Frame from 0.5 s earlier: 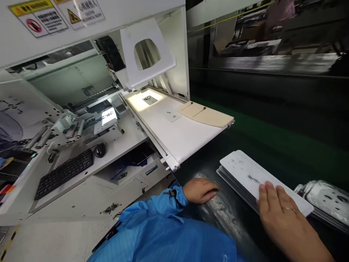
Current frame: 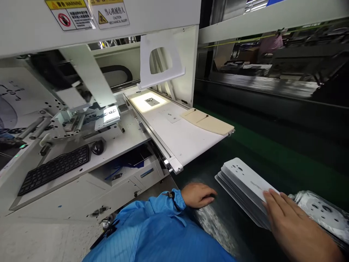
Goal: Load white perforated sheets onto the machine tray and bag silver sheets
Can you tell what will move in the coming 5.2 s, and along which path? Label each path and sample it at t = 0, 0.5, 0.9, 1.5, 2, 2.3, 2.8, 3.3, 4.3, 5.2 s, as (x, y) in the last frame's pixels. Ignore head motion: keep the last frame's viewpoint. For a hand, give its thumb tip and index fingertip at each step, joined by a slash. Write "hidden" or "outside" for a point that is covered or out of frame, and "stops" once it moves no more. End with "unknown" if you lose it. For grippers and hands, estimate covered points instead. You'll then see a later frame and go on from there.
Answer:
white perforated sheet: (256, 185) (221, 158) (196, 139) (194, 137) (194, 135) (191, 131) (190, 130) (184, 127) stops
left hand: (213, 201)/(217, 196) (212, 204)/(216, 202) (211, 205)/(218, 205) (212, 204)/(217, 204) (211, 206)/(218, 205) (212, 207)/(217, 205) (212, 206)/(215, 205) (212, 205)/(219, 203) (215, 208)/(215, 206) (216, 212)/(217, 208)

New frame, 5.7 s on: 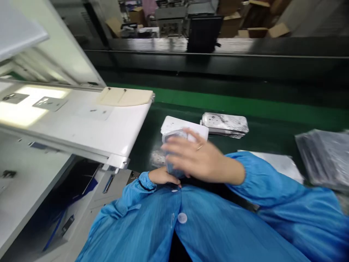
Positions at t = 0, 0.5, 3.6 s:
bunch of silver sheets: (176, 151) (173, 156) (161, 163)
clear plastic bag: (176, 149) (173, 154) outside
left hand: (178, 164)/(180, 163) (166, 185)/(178, 171) (150, 168)/(175, 169)
right hand: (176, 161)/(171, 155) (175, 145)/(184, 150) outside

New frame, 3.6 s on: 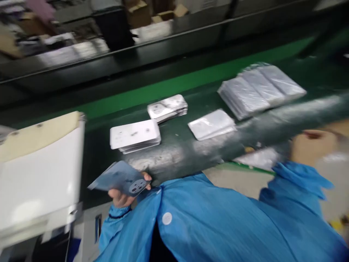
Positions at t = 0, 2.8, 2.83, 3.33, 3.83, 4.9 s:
white perforated sheet: (134, 134) outside outside outside outside outside
bunch of silver sheets: (120, 180) (124, 177) (123, 177) (118, 180) (102, 183) (125, 178)
left hand: (108, 194)/(140, 174) (111, 193)/(137, 168) (110, 195)/(137, 168) (102, 202)/(135, 169) unknown
right hand: (283, 121)/(271, 129) (38, 195)/(34, 172) (38, 195)/(34, 172) (34, 193)/(27, 172) (94, 169)/(109, 168) (106, 167)/(121, 164)

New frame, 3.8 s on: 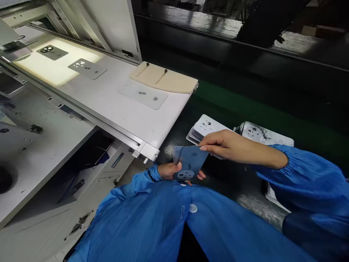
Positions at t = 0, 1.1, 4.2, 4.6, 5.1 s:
bunch of silver sheets: (190, 162) (208, 174) hidden (222, 169) (280, 133)
right hand: (199, 149)/(199, 154) (222, 161)/(220, 165) (232, 174)/(247, 153) (231, 186)/(223, 179) (282, 150)/(288, 138)

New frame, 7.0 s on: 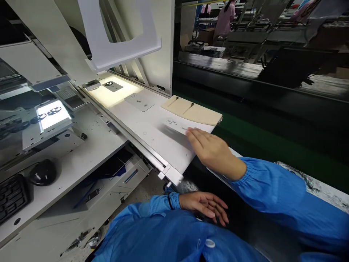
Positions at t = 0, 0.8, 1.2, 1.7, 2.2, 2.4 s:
white perforated sheet: (187, 127) (175, 124) (175, 124) (171, 120) stops
right hand: (196, 142)/(186, 133) (165, 151)/(173, 132) (164, 149)/(173, 130) stops

